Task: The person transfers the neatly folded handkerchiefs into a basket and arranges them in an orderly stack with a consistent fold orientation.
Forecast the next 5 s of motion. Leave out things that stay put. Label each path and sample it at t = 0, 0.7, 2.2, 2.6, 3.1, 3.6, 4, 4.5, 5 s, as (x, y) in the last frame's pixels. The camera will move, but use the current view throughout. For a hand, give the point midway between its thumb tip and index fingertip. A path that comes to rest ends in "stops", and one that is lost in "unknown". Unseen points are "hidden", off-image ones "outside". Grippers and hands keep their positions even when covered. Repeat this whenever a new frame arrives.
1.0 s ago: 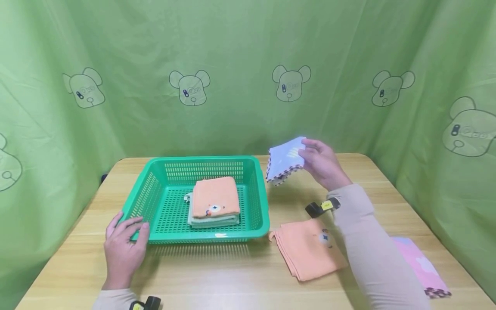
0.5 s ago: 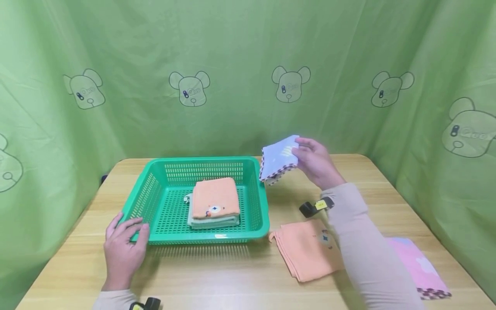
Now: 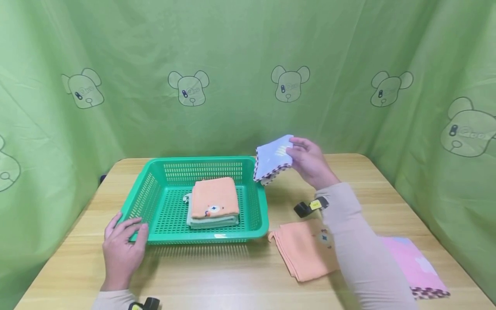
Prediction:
light blue handkerchief with checkered trim: (273, 158) (264, 162) (248, 168) (246, 169) (243, 169) (240, 170) (237, 171) (232, 172) (227, 172)
right hand: (299, 145) (289, 149) (272, 155) (271, 155) (268, 155) (265, 156) (262, 157) (257, 157) (253, 157)

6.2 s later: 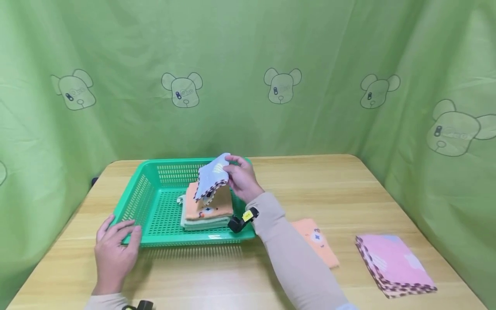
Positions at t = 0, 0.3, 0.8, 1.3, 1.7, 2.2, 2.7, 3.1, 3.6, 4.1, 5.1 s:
light blue handkerchief with checkered trim: (212, 177) (208, 178) (197, 181) (205, 193) (206, 192) (209, 195) stops
right hand: (236, 163) (232, 165) (224, 171) (231, 189) (235, 187) (236, 192) (234, 190) (235, 185) (235, 172) (242, 170) (279, 162)

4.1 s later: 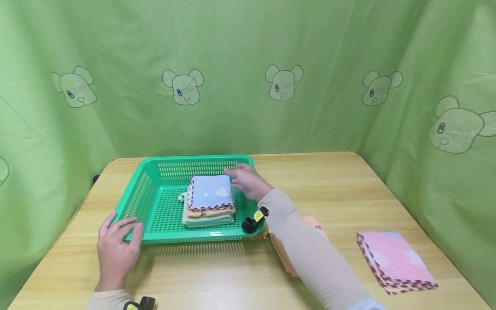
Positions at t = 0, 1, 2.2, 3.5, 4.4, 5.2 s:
orange handkerchief with bear face: (285, 252) (285, 252) (285, 252) (285, 252) (301, 241) (308, 204)
right hand: (243, 168) (279, 160) (304, 184) (315, 210) (319, 218) (331, 187)

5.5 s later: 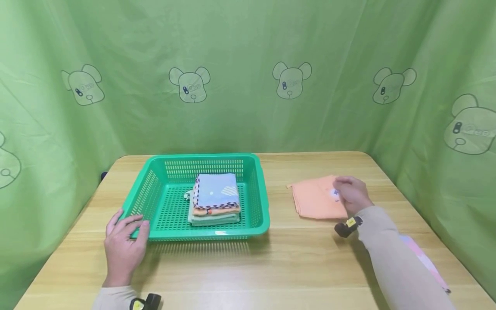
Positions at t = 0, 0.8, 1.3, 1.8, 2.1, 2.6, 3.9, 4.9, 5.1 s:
orange handkerchief with bear face: (319, 198) (310, 195) (309, 195) (305, 191) (305, 189) (305, 184) (305, 175) (305, 171) (303, 170)
right hand: (343, 181) (334, 188) (333, 188) (331, 184) (330, 180) (329, 174) (329, 166) (328, 161) (327, 160)

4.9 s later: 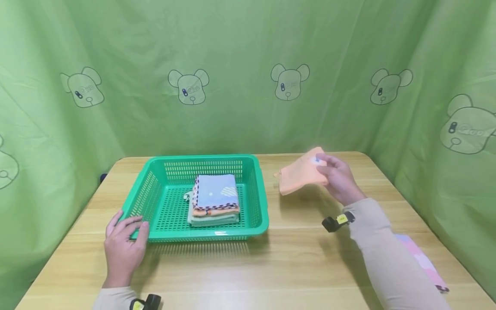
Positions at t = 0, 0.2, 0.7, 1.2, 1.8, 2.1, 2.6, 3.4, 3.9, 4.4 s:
orange handkerchief with bear face: (303, 171) (302, 171) (299, 169) (295, 166) (290, 164) (288, 163) (284, 161) (278, 159) (270, 159) (264, 160)
right hand: (326, 161) (325, 161) (323, 158) (320, 156) (315, 154) (313, 153) (308, 151) (302, 148) (295, 148) (288, 149)

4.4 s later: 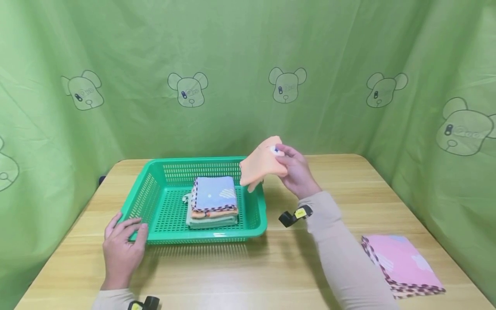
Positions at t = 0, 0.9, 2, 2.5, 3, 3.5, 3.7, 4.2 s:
orange handkerchief with bear face: (263, 162) (253, 165) (241, 163) (235, 162) (229, 163) (222, 163) (221, 169) (208, 170)
right hand: (286, 151) (277, 153) (265, 150) (259, 151) (254, 152) (248, 153) (244, 156) (234, 163)

